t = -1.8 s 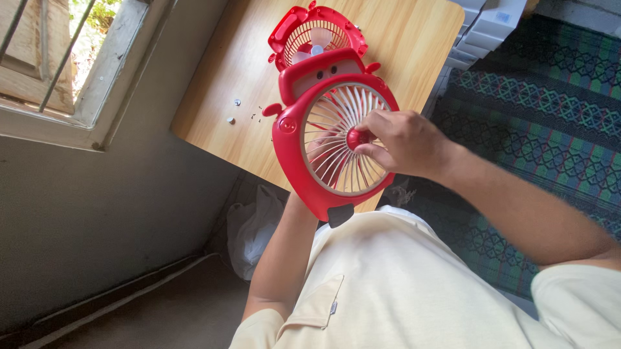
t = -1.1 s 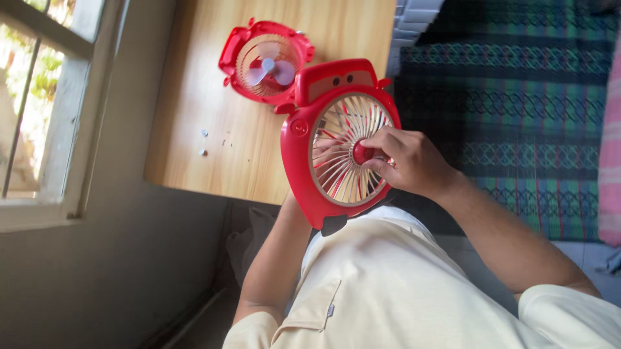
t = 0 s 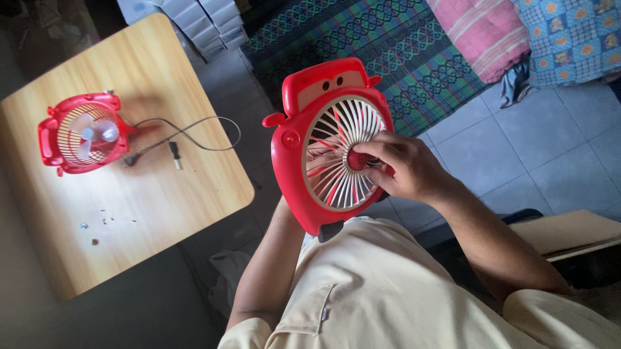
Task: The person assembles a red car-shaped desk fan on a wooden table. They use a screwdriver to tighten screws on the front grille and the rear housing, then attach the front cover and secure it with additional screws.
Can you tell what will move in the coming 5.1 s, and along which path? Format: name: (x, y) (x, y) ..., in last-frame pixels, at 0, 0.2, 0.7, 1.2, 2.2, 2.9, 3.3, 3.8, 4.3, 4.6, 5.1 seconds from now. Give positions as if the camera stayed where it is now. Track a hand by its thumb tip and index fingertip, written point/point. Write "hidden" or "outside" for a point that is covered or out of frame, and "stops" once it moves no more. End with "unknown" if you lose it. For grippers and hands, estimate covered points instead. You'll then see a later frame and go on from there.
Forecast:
red car-shaped fan front cover with white grille: (335, 147) (373, 156) (379, 163) (326, 144) (432, 79) (464, 90) (493, 74) (498, 57) (437, 55) (355, 72) (229, 137)
left hand: (336, 157)/(342, 138) (370, 162)/(374, 145) (380, 165)/(387, 154) (323, 150)/(334, 135) (428, 92)/(437, 74) (401, 80)/(421, 70) (474, 90)/(489, 41) (448, 67)/(440, 23) (394, 67)/(379, 28) (305, 94)/(279, 77) (199, 169)/(197, 160)
right hand: (364, 173)/(359, 148) (397, 183)/(397, 161) (404, 184)/(407, 164) (344, 171)/(343, 149) (452, 112)/(462, 82) (527, 57)/(533, 27) (545, 60)/(566, 30) (543, 44)/(568, 14) (490, 32)/(507, 0) (402, 41)/(409, 11) (249, 101)/(241, 81)

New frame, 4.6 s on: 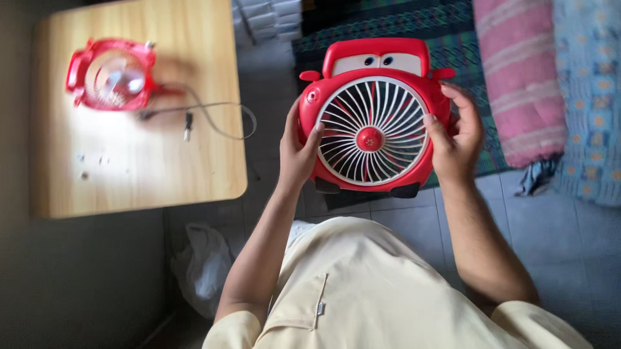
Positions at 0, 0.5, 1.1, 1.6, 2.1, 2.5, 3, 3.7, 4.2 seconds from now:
red car-shaped fan front cover with white grille: (374, 124) (234, 134) (172, 106) (170, 97) (157, 84) (148, 71) (119, 63) (109, 73) (117, 77)
left hand: (321, 125)/(304, 100) (199, 152)/(202, 141) (150, 137)/(151, 132) (156, 130)/(147, 134) (145, 119)/(132, 123) (136, 107)/(120, 116) (117, 99)/(107, 114) (106, 107)/(93, 116) (117, 111)/(108, 123)
right hand: (428, 115)/(444, 91) (269, 109)/(269, 88) (193, 74)/(189, 60) (183, 66)/(179, 59) (176, 48)/(166, 35) (168, 41)/(159, 28) (130, 35)/(121, 30) (126, 50)/(113, 42) (130, 52)/(118, 44)

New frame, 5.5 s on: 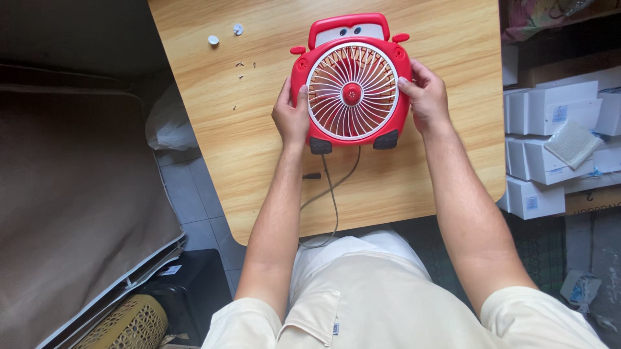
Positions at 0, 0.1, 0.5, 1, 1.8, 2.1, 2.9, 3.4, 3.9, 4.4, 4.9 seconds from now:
small white round headlight cap: (238, 30) (238, 30) (238, 30) (238, 30) (238, 30) (241, 27) (268, 82) (298, 85) (299, 63) (300, 58) (302, 58)
left hand: (305, 86)/(291, 75) (305, 86)/(290, 75) (306, 87)/(289, 73) (309, 88)/(291, 73) (238, 121)/(222, 104) (236, 128)/(223, 109) (262, 91)/(254, 77) (293, 85)/(293, 78) (295, 61)/(296, 57) (296, 52)/(295, 55) (300, 48)/(301, 50)
right hand: (399, 80)/(402, 57) (400, 80)/(404, 58) (400, 83)/(411, 56) (405, 76)/(418, 55) (246, 92)/(238, 77) (246, 34)/(240, 18) (281, 81)/(281, 75) (335, 94)/(330, 85) (345, 95)/(341, 87) stops

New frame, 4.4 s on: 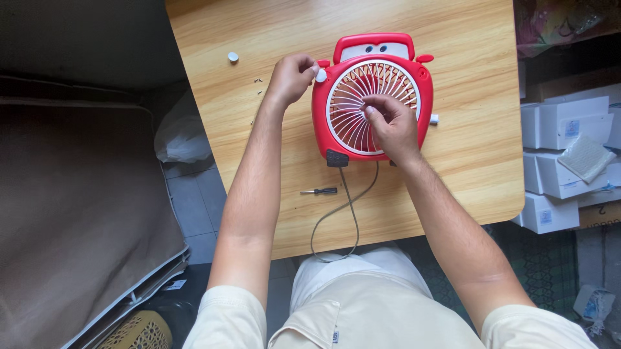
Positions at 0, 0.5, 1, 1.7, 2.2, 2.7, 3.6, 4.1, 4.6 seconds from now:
small white round headlight cap: (320, 75) (323, 74) (335, 68) (424, 72) (419, 70) (425, 68) stops
left hand: (317, 68)/(315, 71) (322, 65)/(322, 67) (328, 63)/(331, 60) (374, 77)/(376, 65) (375, 95)/(377, 80) stops
right hand: (370, 108)/(364, 100) (369, 109)/(363, 101) (392, 99)/(387, 91) (430, 70)/(426, 66) (421, 67)/(418, 64) (429, 59)/(429, 59) (420, 70)/(426, 69) (422, 78)/(421, 65) (416, 89)/(431, 57)

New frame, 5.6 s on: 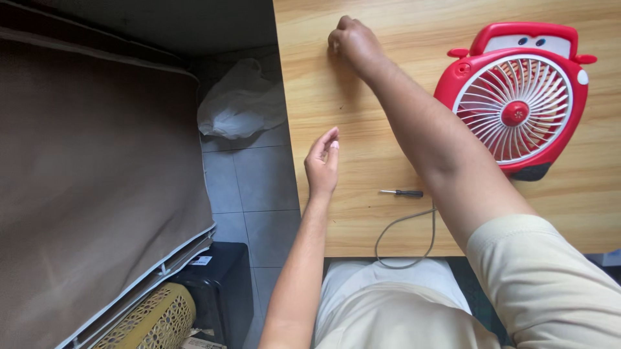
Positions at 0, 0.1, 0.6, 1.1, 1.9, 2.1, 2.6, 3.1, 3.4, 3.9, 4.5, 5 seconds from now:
small white round headlight cap: hidden hidden hidden (445, 83) (444, 67) (439, 65) (442, 67) (441, 64) (447, 66) (462, 60) (449, 63) (442, 67)
left hand: (335, 143)/(335, 129) (332, 140)/(332, 126) (394, 102)/(404, 95) (441, 82)/(448, 81) (446, 60)/(445, 63) (440, 60)/(437, 63) (447, 64)/(435, 60) (445, 64)/(436, 63) (451, 63)/(447, 58) (466, 61)/(464, 55) (453, 57)/(446, 60) (441, 58)/(443, 69)
right hand: (340, 46)/(333, 45) (336, 50)/(334, 50) (403, 101)/(404, 92) (469, 83)/(471, 72) (526, 79)/(523, 72) (527, 81)/(524, 75) (513, 92)/(508, 86) (511, 95)/(507, 89) (512, 95)/(509, 89) (513, 95)/(510, 87) (512, 97)/(509, 89) (587, 68)/(590, 59)

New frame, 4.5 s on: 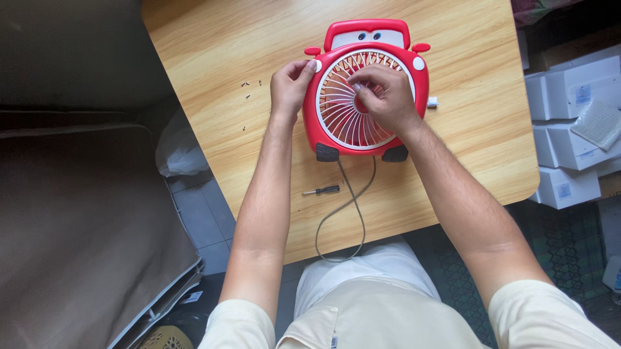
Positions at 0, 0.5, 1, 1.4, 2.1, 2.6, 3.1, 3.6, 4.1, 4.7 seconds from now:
red car-shaped fan front cover with white grille: (366, 92) (365, 92) (365, 90) (365, 94) (385, 109) (393, 148) (389, 178) (396, 206) (416, 235) (415, 195)
red fan rear housing with blades and cord: (365, 92) (365, 92) (364, 90) (364, 93) (382, 105) (389, 116) (377, 152) (387, 184) (408, 212) (413, 177)
small white round headlight cap: (418, 63) (418, 63) (414, 54) (416, 60) (444, 75) hidden hidden hidden hidden hidden
small white round headlight cap: (316, 66) (312, 71) (312, 70) (312, 72) (319, 90) (330, 151) (339, 167) hidden hidden hidden
left hand: (314, 62)/(315, 64) (305, 64)/(315, 72) (309, 65)/(314, 70) (311, 64)/(317, 74) (326, 82)/(313, 69) (344, 150)/(328, 127) (345, 162)/(337, 146) (356, 198)/(348, 183) (379, 243)/(385, 234) (386, 207)/(386, 201)
right hand: (358, 86)/(351, 80) (424, 42)/(426, 33) (411, 46)/(405, 59) (414, 54)/(405, 70) (431, 62)/(426, 57) (440, 129)/(439, 106) (404, 155)/(410, 132) (405, 187)/(408, 184) (440, 230)/(445, 235) (450, 216)/(451, 216)

